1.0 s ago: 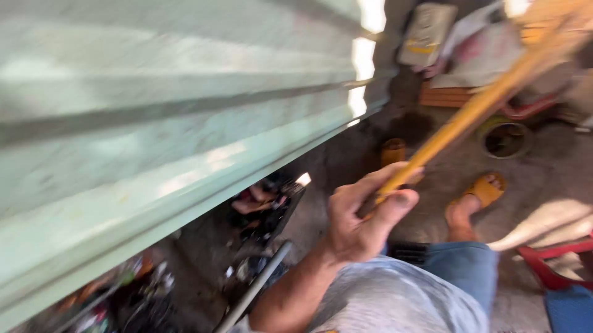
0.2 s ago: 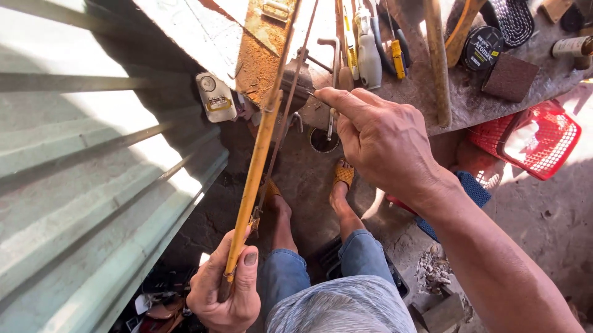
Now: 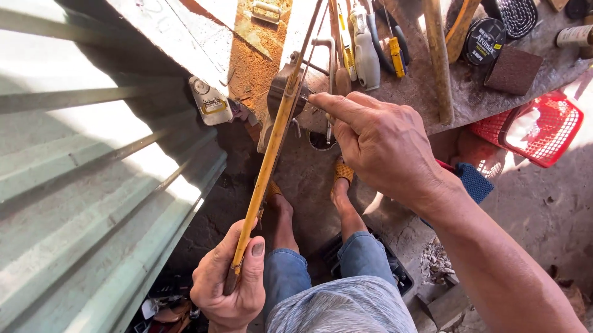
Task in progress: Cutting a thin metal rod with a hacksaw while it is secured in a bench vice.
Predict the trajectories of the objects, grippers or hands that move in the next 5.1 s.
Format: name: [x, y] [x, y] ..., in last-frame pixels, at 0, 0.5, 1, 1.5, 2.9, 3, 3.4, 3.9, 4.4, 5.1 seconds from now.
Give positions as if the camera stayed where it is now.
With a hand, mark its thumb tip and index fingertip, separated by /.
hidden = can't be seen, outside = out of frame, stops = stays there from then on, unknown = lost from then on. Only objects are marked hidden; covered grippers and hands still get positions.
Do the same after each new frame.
yellow-framed hacksaw: [288, 100] [310, 65] [309, 49] [303, 49] [266, 134] [255, 130] [289, 72] [291, 62] [289, 64] [280, 64]
left hand: [260, 243]/[242, 223] [264, 199]/[252, 179] [268, 178]/[259, 158] [266, 177]/[260, 160] [252, 252]/[246, 236] [236, 265]/[231, 251] [260, 191]/[252, 173] [265, 175]/[262, 156] [266, 179]/[264, 158] [267, 205]/[266, 188]
right hand: [337, 119]/[313, 94] [332, 125]/[313, 97] [338, 124]/[327, 119] [338, 125]/[330, 123] [332, 122]/[329, 127] [310, 113]/[330, 127] [338, 120]/[333, 123] [337, 120]/[331, 117] [328, 115]/[327, 118] [318, 105]/[327, 126]

